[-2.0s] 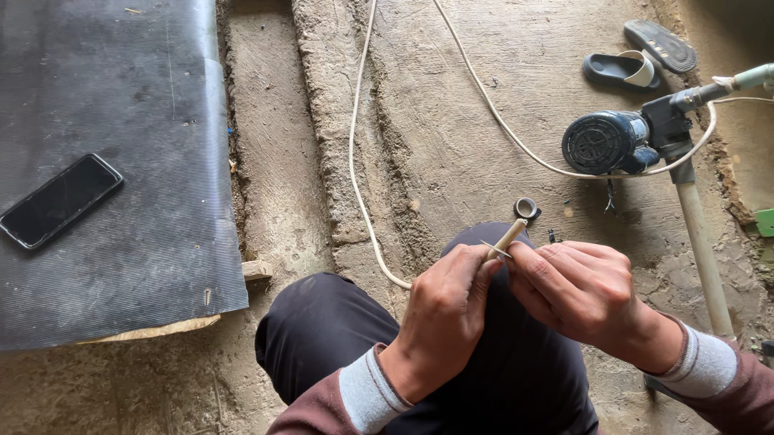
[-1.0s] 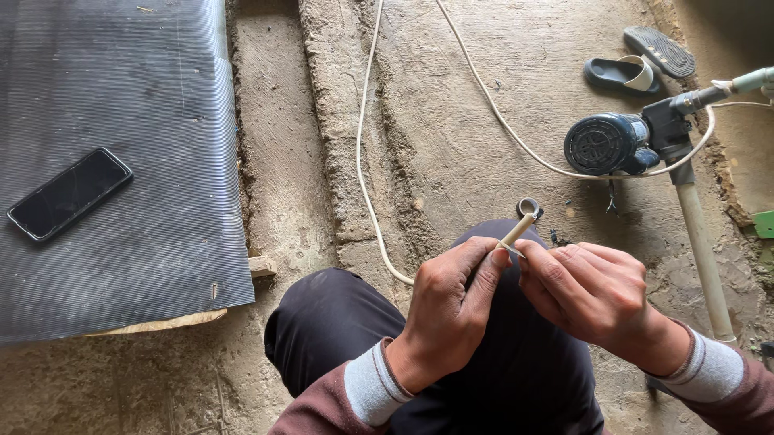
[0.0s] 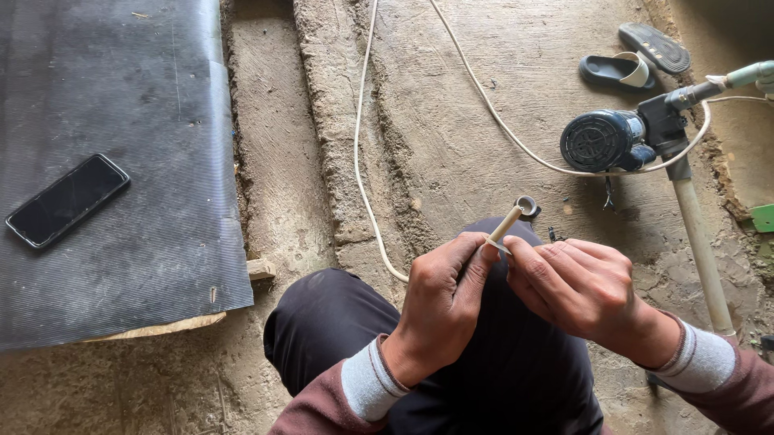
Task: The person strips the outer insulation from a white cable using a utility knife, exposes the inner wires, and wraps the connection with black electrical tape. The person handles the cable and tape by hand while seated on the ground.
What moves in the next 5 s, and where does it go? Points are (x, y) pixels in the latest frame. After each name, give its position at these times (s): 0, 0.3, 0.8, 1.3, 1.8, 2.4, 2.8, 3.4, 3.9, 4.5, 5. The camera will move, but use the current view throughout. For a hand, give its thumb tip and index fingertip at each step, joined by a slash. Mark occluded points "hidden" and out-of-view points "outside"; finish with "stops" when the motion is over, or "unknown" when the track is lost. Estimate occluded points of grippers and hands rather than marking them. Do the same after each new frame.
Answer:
white electrical cable: (363, 197) (362, 198) (362, 199) (358, 198) (360, 194) (323, 200) (353, 197) (345, 196) (339, 200) (358, 187) (345, 205)
green utility knife: (502, 249) (505, 248) (503, 250) (498, 252) (488, 241) (486, 241) (486, 241) (473, 236) (458, 236) (461, 233) (559, 220)
left hand: (492, 248)/(499, 247) (493, 248)/(500, 247) (494, 251)/(498, 244) (491, 258)/(488, 251) (477, 246)/(479, 238) (476, 252)/(470, 233) (478, 251)/(478, 239) (460, 249)/(464, 233) (452, 249)/(452, 237) (434, 248)/(447, 239) (496, 275)/(494, 255)
right hand: (511, 258)/(511, 237) (513, 259)/(514, 236) (509, 266)/(511, 240) (505, 267)/(507, 241) (496, 255)/(498, 232) (496, 268)/(496, 241) (492, 245)/(493, 224) (477, 228)/(472, 219) (472, 237)/(466, 222) (477, 223)/(462, 210) (555, 231)/(523, 235)

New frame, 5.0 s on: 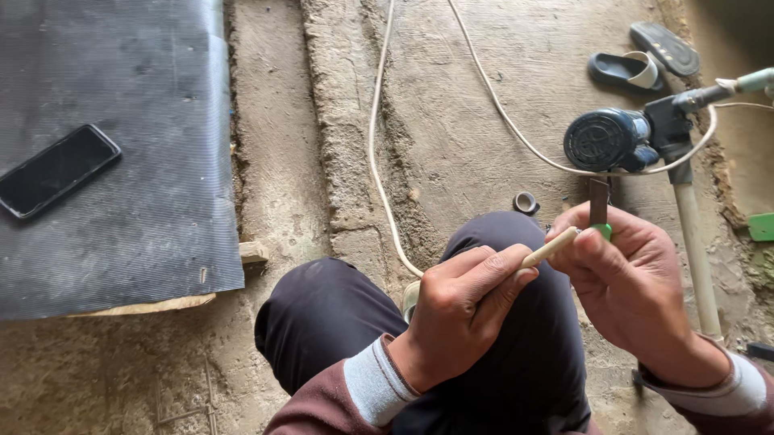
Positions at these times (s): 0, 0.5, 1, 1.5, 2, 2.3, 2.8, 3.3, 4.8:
white electrical cable: (379, 187) (376, 182) (377, 184) (391, 190) (410, 198) (431, 190) stops
green utility knife: (600, 222) (609, 238) (608, 251) (623, 296) (566, 328) (563, 339) (549, 326) (551, 327) (547, 317)
left hand: (531, 272)/(530, 252) (537, 276)/(536, 252) (538, 288)/(537, 261) (554, 316)/(545, 286) (523, 316)/(516, 294) (529, 310)/(524, 298) (537, 311)/(528, 301) (538, 315)/(529, 305) (545, 316)/(541, 306)
right hand: (595, 234)/(558, 235) (594, 244)/(558, 238) (587, 253)/(555, 253) (609, 298)/(579, 278) (565, 325)/(560, 321) (547, 324)/(552, 321) (550, 328)/(556, 323) stops

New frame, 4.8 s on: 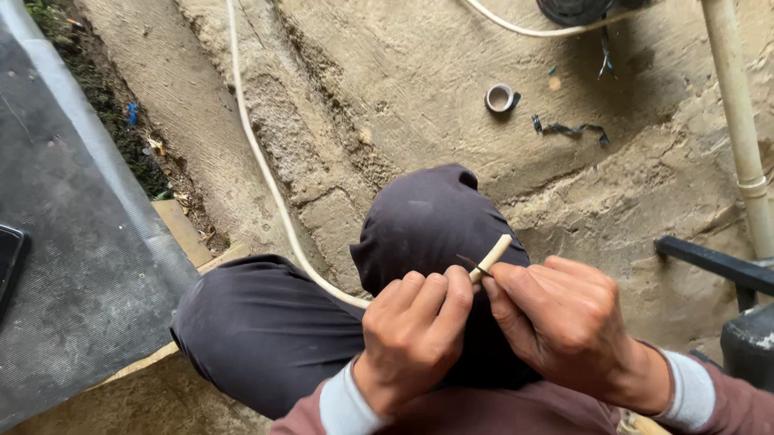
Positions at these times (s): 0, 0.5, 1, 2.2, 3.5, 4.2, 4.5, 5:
white electrical cable: (272, 187) (277, 200) (236, 200) (207, 203) (220, 194) (255, 172) (258, 168) (267, 156)
green utility knife: (481, 269) (495, 302) (521, 300) (515, 273) (519, 274) (602, 258) (576, 259) (557, 260)
left hand: (470, 281)/(464, 270) (478, 318)/(490, 316) (505, 318)/(484, 318) (481, 270)/(465, 266) (480, 266)/(467, 263) (510, 295)/(487, 281) (510, 298)/(490, 276) (504, 306)/(496, 288)
right hand: (490, 280)/(492, 275) (495, 302)/(502, 285) (530, 301)/(537, 294) (517, 291)/(525, 278) (524, 305)/(532, 286) (580, 272)/(553, 242) (562, 260)/(520, 270) (554, 258)/(524, 296)

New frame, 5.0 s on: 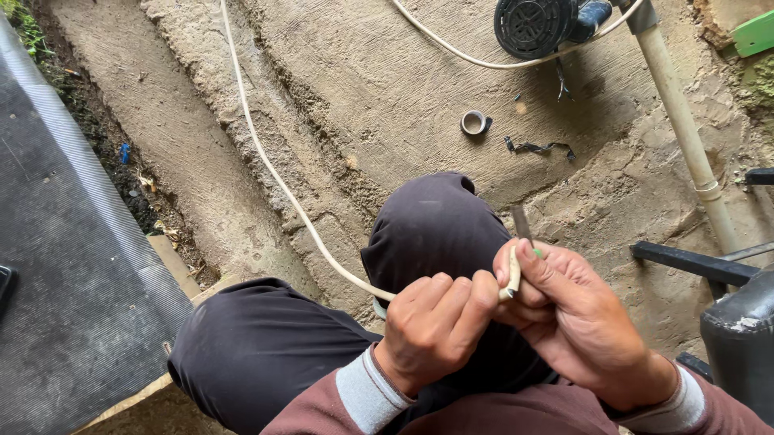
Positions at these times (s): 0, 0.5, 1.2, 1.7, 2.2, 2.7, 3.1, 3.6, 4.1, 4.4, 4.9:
white electrical cable: (281, 184) (293, 173) (297, 163) (292, 159) (268, 156) (241, 168) (244, 171) (271, 135) (147, 283) (163, 297) (138, 320)
green utility knife: (531, 245) (559, 263) (535, 227) (509, 228) (529, 211) (582, 298) (552, 315) (563, 233) (336, 329) (280, 430) outside
left hand: (494, 289)/(485, 274) (497, 292)/(488, 269) (488, 294)/(494, 263) (493, 314)/(489, 298) (483, 285)/(481, 264) (489, 273)/(484, 254) (482, 263)/(477, 241) (396, 258)/(374, 260) outside outside outside
right hand: (529, 245)/(510, 280) (512, 288)/(502, 271) (497, 250)/(496, 264) (486, 255)/(495, 281) (487, 262)/(491, 261) (509, 278)/(528, 242) (499, 273)/(520, 255) (582, 237)/(539, 229) (319, 351)/(299, 341) (309, 420)/(308, 431) outside

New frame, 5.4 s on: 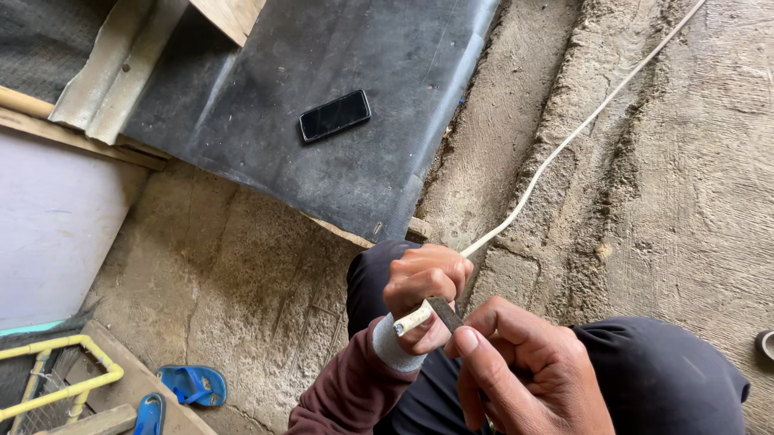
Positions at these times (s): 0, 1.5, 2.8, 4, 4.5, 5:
white electrical cable: (542, 169) (569, 155) (548, 124) (551, 125) (573, 134) (579, 136)
green utility knife: (449, 318) (487, 296) (702, 265) (724, 315) (758, 279) (726, 293)
left hand: (442, 311)/(438, 303) (479, 297)/(477, 301) (609, 257)/(620, 232) (587, 276)/(607, 242) (626, 288)/(646, 261) (609, 274)/(621, 269)
right hand: (465, 336)/(465, 357) (516, 316)/(490, 321) (652, 236)/(630, 226) (692, 295)/(723, 294) (676, 272)/(675, 246) (658, 280)/(660, 265)

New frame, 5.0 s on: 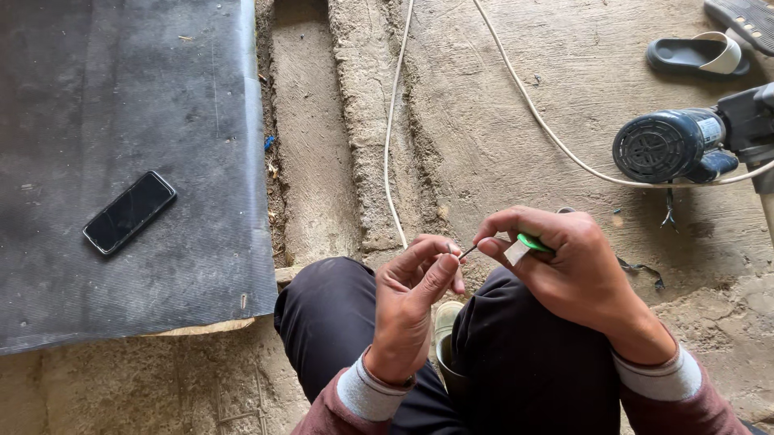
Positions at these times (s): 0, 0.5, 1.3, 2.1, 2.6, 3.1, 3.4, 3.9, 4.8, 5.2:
white electrical cable: (387, 151) (391, 148) (388, 151) (414, 131) (426, 135) (382, 178) (377, 167) (441, 116) (501, 107) (501, 107)
green utility knife: (528, 243) (532, 247) (512, 250) (492, 234) (481, 268) (509, 242) (502, 256) (613, 304) (725, 268) (738, 262)
short black pump wire lead: (669, 208) (669, 208) (669, 208) (669, 208) (669, 208) (669, 208) (669, 208) (669, 208) (669, 208) (726, 239)
left hand: (453, 261)/(460, 252) (431, 256)/(443, 250) (421, 254)/(440, 256) (422, 256)/(427, 240) (364, 303)/(366, 287) (235, 261)/(245, 264) (253, 225)/(262, 228) (457, 255)/(458, 252) (700, 235)/(682, 250) (725, 229)/(725, 243)
right hand: (487, 250)/(483, 238) (491, 251)/(483, 240) (487, 258)/(474, 249) (465, 246)/(469, 228) (464, 276)/(476, 259) (486, 238)/(473, 243) (481, 252)/(477, 255) (599, 286)/(595, 294) (727, 249)/(712, 253) (726, 246)/(711, 247)

